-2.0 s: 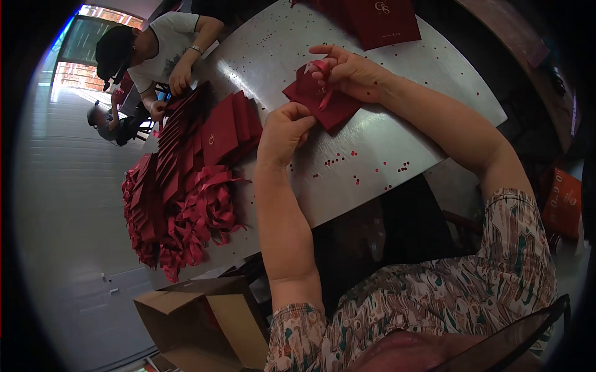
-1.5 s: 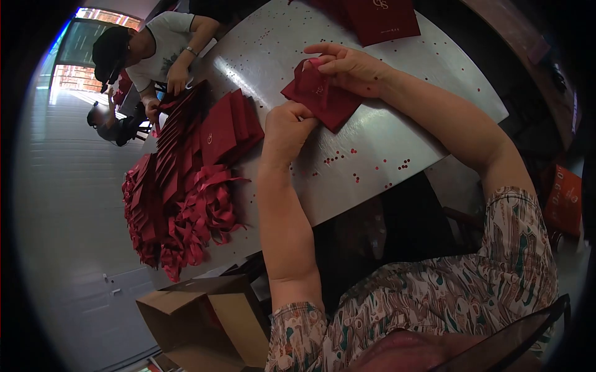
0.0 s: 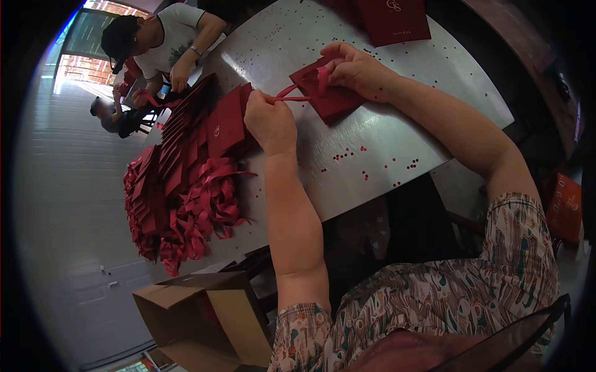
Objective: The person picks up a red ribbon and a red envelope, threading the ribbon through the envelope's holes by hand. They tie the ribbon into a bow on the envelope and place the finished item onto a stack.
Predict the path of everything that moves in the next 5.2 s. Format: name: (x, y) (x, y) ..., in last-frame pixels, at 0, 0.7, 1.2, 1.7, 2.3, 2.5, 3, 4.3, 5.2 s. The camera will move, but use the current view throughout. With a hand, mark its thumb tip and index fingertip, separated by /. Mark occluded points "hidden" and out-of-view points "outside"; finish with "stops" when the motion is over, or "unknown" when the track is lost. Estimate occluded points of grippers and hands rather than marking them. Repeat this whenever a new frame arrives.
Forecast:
red envelope with gold logo: (328, 91) (326, 85) (349, 61) (339, 81) (339, 81) (339, 81) (332, 101) (335, 97) (340, 102)
red satin ribbon: (298, 94) (276, 98) (296, 79) (300, 87) (304, 97) (310, 91) hidden hidden hidden
red satin ribbon: hidden hidden hidden (209, 179) (403, 41) (397, 74) (412, 81) (414, 78) (411, 82)
left hand: (274, 99)/(272, 102) (260, 101)/(256, 104) (295, 98)/(288, 99) (320, 108)/(311, 100) (285, 109)/(279, 103) (296, 88)/(294, 81) (300, 88)/(296, 91) (299, 87)/(300, 80) (306, 87)/(305, 84)
right hand: (333, 75)/(321, 56) (333, 118)/(306, 88) (299, 21)/(293, 16) (245, 172)/(246, 169) outside (347, 54)/(338, 53) (323, 79)/(318, 79) (323, 76)/(325, 81) (323, 79)/(327, 77)

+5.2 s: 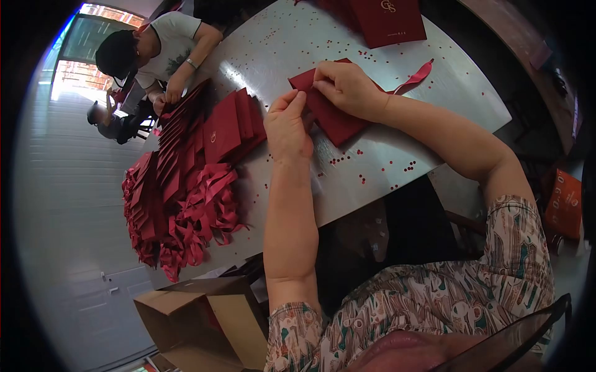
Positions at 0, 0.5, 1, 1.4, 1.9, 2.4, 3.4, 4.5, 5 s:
red envelope with gold logo: (335, 106) (339, 106) (343, 106) (345, 107) (346, 101) (339, 103) (335, 95) (326, 92) (325, 94)
red satin ribbon: (406, 84) (404, 84) (404, 82) (408, 82) (334, 49) (312, 90) (307, 85) (298, 77) (300, 78)
left hand: (300, 91)/(300, 89) (300, 90)/(304, 88) (306, 91)/(307, 87) (313, 98)/(321, 93) (303, 102)/(305, 102) (267, 99)/(265, 103) (310, 102)/(306, 100) (309, 109)/(304, 98) (309, 109)/(304, 94)
right hand: (318, 83)/(321, 81) (318, 87)/(321, 85) (316, 96)/(318, 92) (319, 93)/(317, 91) outside (337, 60)/(330, 57) (339, 72)/(333, 69) (333, 106)/(331, 102) (332, 103)/(330, 103)

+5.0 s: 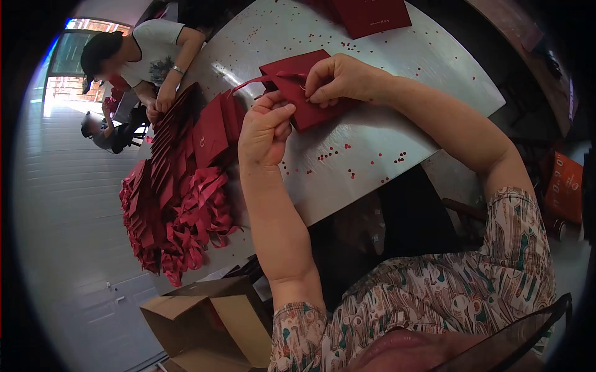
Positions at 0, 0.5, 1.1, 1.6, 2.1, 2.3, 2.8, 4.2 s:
red envelope with gold logo: (307, 90) (308, 92) (310, 81) (309, 71) (311, 74) (316, 79) (323, 87) (322, 84)
red satin ribbon: (279, 76) (281, 80) (284, 73) (286, 66) (299, 66) (302, 72) (322, 77) (285, 90)
left hand: (292, 107)/(286, 92) (293, 99)/(287, 94) (299, 105)/(292, 94) (299, 103)/(294, 90) (295, 102)/(289, 90) (294, 100)/(287, 90) (317, 109)/(320, 104) (255, 109)/(251, 113)
right hand: (315, 99)/(312, 99) (311, 97)/(307, 96) (314, 98)/(312, 95) (308, 96)/(298, 94) (325, 27)/(323, 26) (320, 64)/(326, 63) (314, 57)/(311, 53) (311, 67)/(307, 54)

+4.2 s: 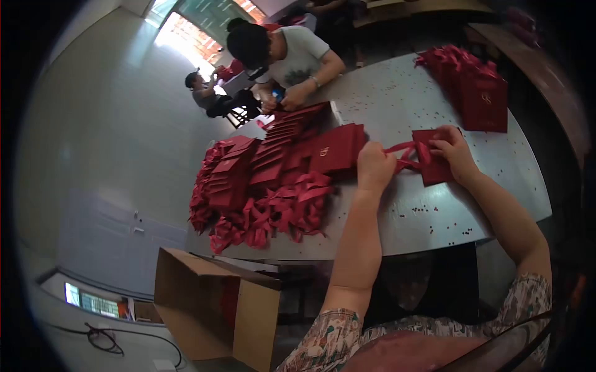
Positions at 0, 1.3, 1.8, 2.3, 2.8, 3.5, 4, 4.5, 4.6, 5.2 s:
red envelope with gold logo: (436, 156) (446, 165) (491, 101) (484, 105) (478, 145) (478, 145) (478, 145) (488, 144) (489, 142) (482, 113)
red satin ribbon: (410, 148) (420, 147) (490, 76) (480, 77) hidden hidden (486, 124) (487, 110) (488, 110) hidden
red envelope with gold logo: (333, 150) (333, 150) (333, 150) (333, 150) (333, 150) (381, 140) (405, 155) stops
left hand: (384, 151)/(379, 153) (389, 146)/(387, 143) (389, 145)/(387, 141) (397, 147)/(393, 144) (419, 160)/(415, 156) (440, 192)/(435, 190) (440, 184)/(433, 183) stops
right hand: (434, 140)/(433, 128) (437, 148)/(426, 129) (507, 97)/(512, 88) (500, 89)/(503, 75) (407, 112)/(402, 96) (408, 155)/(391, 144) (498, 166)/(510, 131) (476, 160)/(499, 115) (476, 162)/(499, 117) (467, 121)/(496, 83)

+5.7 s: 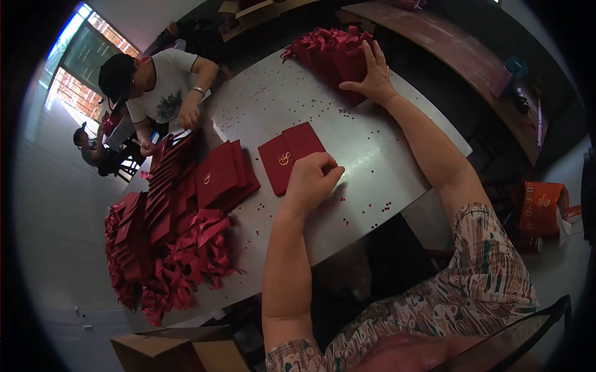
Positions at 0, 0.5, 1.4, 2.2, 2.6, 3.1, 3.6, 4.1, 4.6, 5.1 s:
red envelope with gold logo: (355, 73) (363, 75) stops
red envelope with gold logo: (291, 156) (291, 156) (291, 156) (291, 156) (301, 156) (297, 158) (299, 152) (297, 149) (296, 147) (306, 148)
red satin ribbon: hidden hidden (187, 254) (296, 116) (342, 152) (358, 136) (361, 136) (363, 138) stops
left hand: (339, 170)/(335, 170) (337, 168)/(332, 168) (337, 170)/(334, 163) (299, 148)/(299, 152) (281, 158)/(269, 157) (259, 154)/(263, 152) (267, 149)/(265, 144) (268, 147)/(271, 140) (266, 143)/(274, 133) (282, 147)/(275, 140)
right hand: (341, 87)/(365, 40) (347, 76)/(378, 38) (194, 254)/(192, 251) (244, 30)/(250, 31) (295, 128)/(294, 126) (291, 139)/(289, 137) (291, 138)/(287, 135) (289, 140)/(288, 141) (286, 138)/(288, 136) (292, 140)/(294, 139)

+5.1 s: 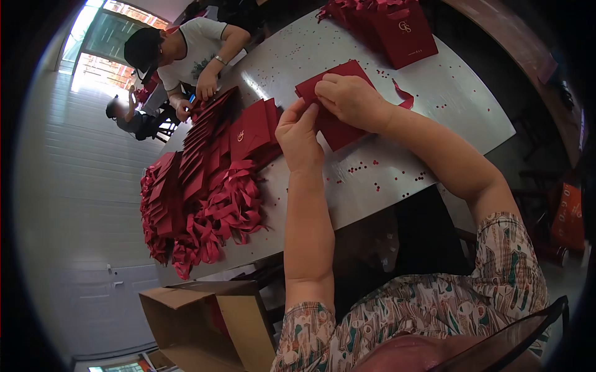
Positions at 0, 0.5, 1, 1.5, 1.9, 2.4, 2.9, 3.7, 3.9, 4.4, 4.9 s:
red envelope with gold logo: (340, 107) (341, 111) (340, 115) (344, 121) (346, 124) (347, 121) (353, 123) (362, 128) (365, 127) (357, 112) (351, 117)
red satin ribbon: (404, 99) (405, 100) (406, 100) (407, 99) (407, 98) (407, 96) (408, 94) (409, 93) (411, 93) (381, 80) (341, 83)
left hand: (314, 105)/(308, 98) (304, 105)/(308, 102) (306, 103)/(309, 98) (312, 102)/(313, 101) (321, 110)/(314, 105) (318, 108)/(314, 103) (321, 111)/(318, 102) (332, 113)/(333, 105) (336, 118)/(337, 111) (324, 111)/(330, 108) (321, 117)/(323, 121)
right hand: (323, 98)/(326, 97) (325, 100)/(328, 98) (325, 100)/(329, 98) (329, 108)/(327, 104) (327, 95)/(330, 97) (326, 99)/(330, 102) (331, 104)/(333, 100) (334, 107)/(333, 107) (335, 110)/(337, 110) (367, 76)/(353, 74) (335, 89)/(336, 84)

